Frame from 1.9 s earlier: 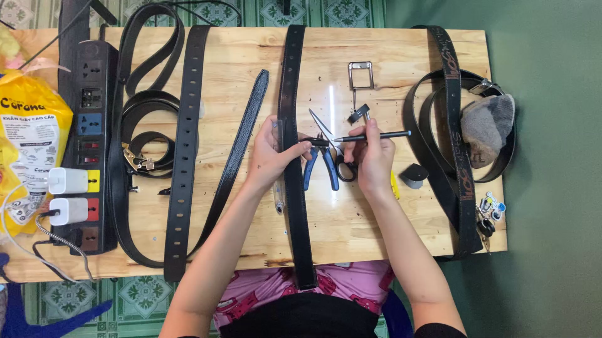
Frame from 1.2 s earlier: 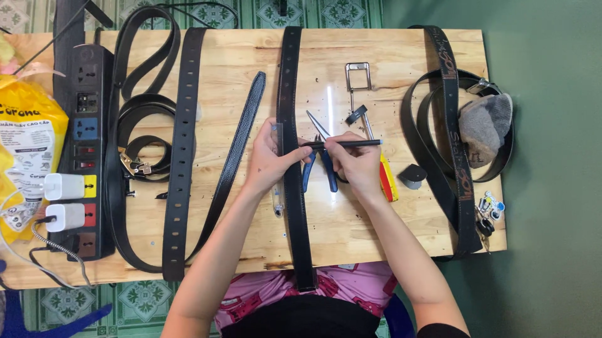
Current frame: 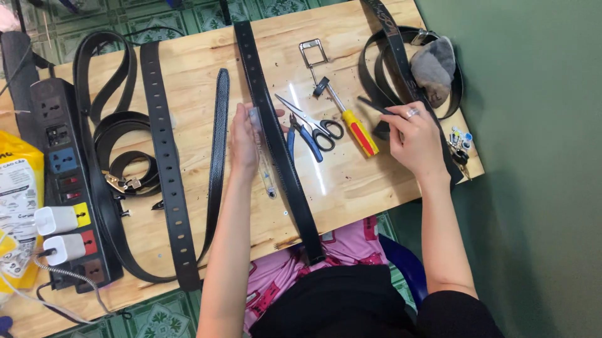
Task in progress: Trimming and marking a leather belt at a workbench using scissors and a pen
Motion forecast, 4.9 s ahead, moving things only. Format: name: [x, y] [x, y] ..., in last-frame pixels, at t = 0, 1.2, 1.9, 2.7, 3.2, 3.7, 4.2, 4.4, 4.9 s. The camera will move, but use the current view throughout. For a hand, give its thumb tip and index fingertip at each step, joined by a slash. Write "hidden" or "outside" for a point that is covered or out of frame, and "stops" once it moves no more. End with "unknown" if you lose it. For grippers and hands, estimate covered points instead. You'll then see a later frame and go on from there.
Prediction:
black leather belt with stitched edges: [277, 146] [277, 150] [279, 148] [274, 135] [271, 135] [271, 133] [281, 129] [279, 129] [269, 138]
clear plastic ruler: [262, 153] [315, 158] [363, 122] [360, 116] stops
black-handled scissors: [313, 125] [313, 125] [313, 125] [313, 125] [306, 116] [307, 106] [300, 107] [301, 106] [302, 98]
left hand: [236, 104]/[263, 105] [241, 108]/[269, 105] [270, 129]/[270, 104] [273, 120]/[261, 89] [271, 117]/[256, 87] [272, 118]/[256, 90] [294, 124]/[269, 85] [296, 128]/[265, 86] [278, 123]/[251, 92]
right hand: [394, 120]/[382, 119] [311, 174]/[316, 166] [354, 126]/[363, 120] [317, 101]/[314, 104] [305, 117]/[305, 107] [310, 100]/[298, 85] [300, 99]/[299, 78] [296, 99]/[300, 77] [306, 101]/[302, 81]

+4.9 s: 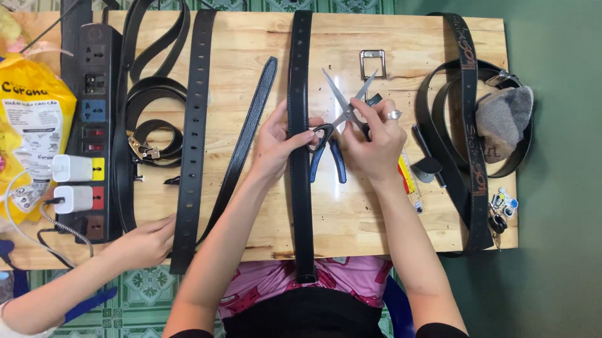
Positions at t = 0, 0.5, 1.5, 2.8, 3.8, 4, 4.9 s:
black-handled scissors: [346, 114] [364, 114] [393, 99] [380, 99] [334, 119] stops
left hand: [314, 136]/[295, 94] [300, 128]/[300, 95] [294, 124]/[300, 94] [303, 129]/[303, 96] [287, 112]/[300, 104] stops
right hand: [351, 122]/[353, 102] [364, 118]/[365, 107] [386, 96]/[375, 93] [375, 106]/[367, 92] [343, 135]/[333, 127] stops

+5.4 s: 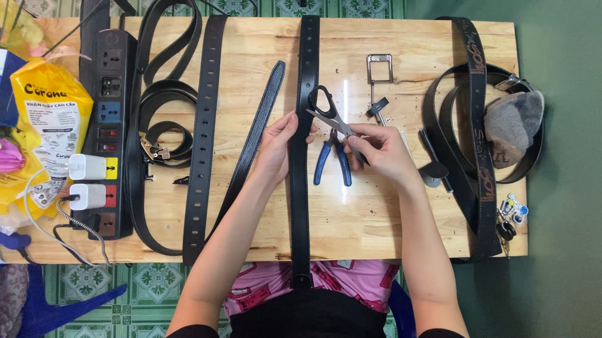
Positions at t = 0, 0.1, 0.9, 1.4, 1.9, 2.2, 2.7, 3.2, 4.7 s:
black leather belt with stitched edges: [298, 151] [298, 151] [301, 151] [297, 156] [291, 160] [287, 164] [289, 163] [287, 160] [292, 158]
black-handled scissors: [339, 125] [338, 125] [338, 124] [329, 123] [320, 126] [311, 122] [325, 123] [324, 119] [320, 117]
left hand: [297, 116]/[306, 106] [296, 116]/[306, 106] [299, 114]/[308, 105] [296, 116]/[305, 108] [293, 117]/[300, 108] [292, 117]/[302, 108] [293, 118]/[304, 108] [292, 117]/[301, 105] [289, 114]/[294, 98]
right hand: [351, 139]/[339, 131] [351, 140]/[339, 130] [351, 140]/[337, 133] [346, 143]/[332, 131] [330, 140]/[317, 133] [331, 140]/[320, 128] [335, 134]/[322, 128] [334, 130]/[322, 126] [333, 135]/[321, 119]

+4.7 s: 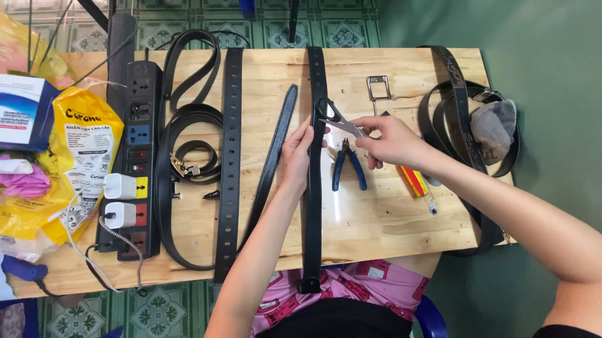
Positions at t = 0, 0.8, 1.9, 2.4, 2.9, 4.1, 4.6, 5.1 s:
right hand: [359, 140]/[346, 128] [359, 135]/[353, 127] [354, 132]/[351, 131] [353, 129]/[355, 134] [363, 127]/[350, 127] [355, 125]/[345, 123] [351, 126]/[354, 131] [353, 136]/[352, 134]

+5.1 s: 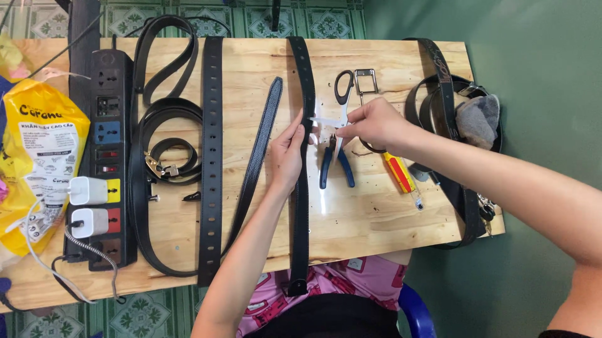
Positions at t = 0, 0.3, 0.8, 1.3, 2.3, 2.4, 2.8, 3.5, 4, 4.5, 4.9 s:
black-handled scissors: [343, 122] [333, 123] [331, 118] [343, 123] [327, 117] [329, 124] [337, 123] [336, 118] [333, 121] [329, 123] [336, 122]
right hand: [342, 133]/[341, 131] [349, 119]/[341, 115] [347, 121]/[342, 125] [342, 137]/[337, 135] [349, 118]/[344, 120] [354, 122]/[350, 125] [355, 119]/[356, 117] [344, 120]/[338, 114] [352, 125]/[344, 121] [344, 124]/[346, 125] [345, 130]/[337, 121]

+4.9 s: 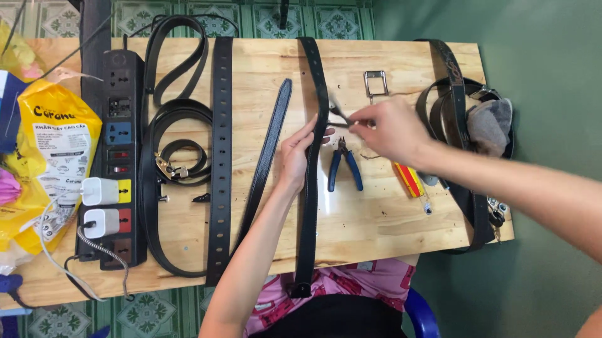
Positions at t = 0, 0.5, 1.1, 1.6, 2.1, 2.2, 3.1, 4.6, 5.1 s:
left hand: [314, 134]/[317, 115] [312, 134]/[315, 116] [314, 133]/[320, 117] [312, 132]/[316, 114] [308, 133]/[312, 115] [313, 133]/[317, 115] [313, 133]/[316, 115] [308, 122]/[317, 123] [310, 123]/[317, 125]
right hand: [356, 131]/[348, 122] [366, 135]/[353, 127] [361, 127]/[351, 131] [352, 133]/[350, 124] [362, 127]/[355, 124] [362, 122]/[360, 123] [349, 130]/[346, 126] [386, 146]/[376, 139] [372, 149]/[371, 143]

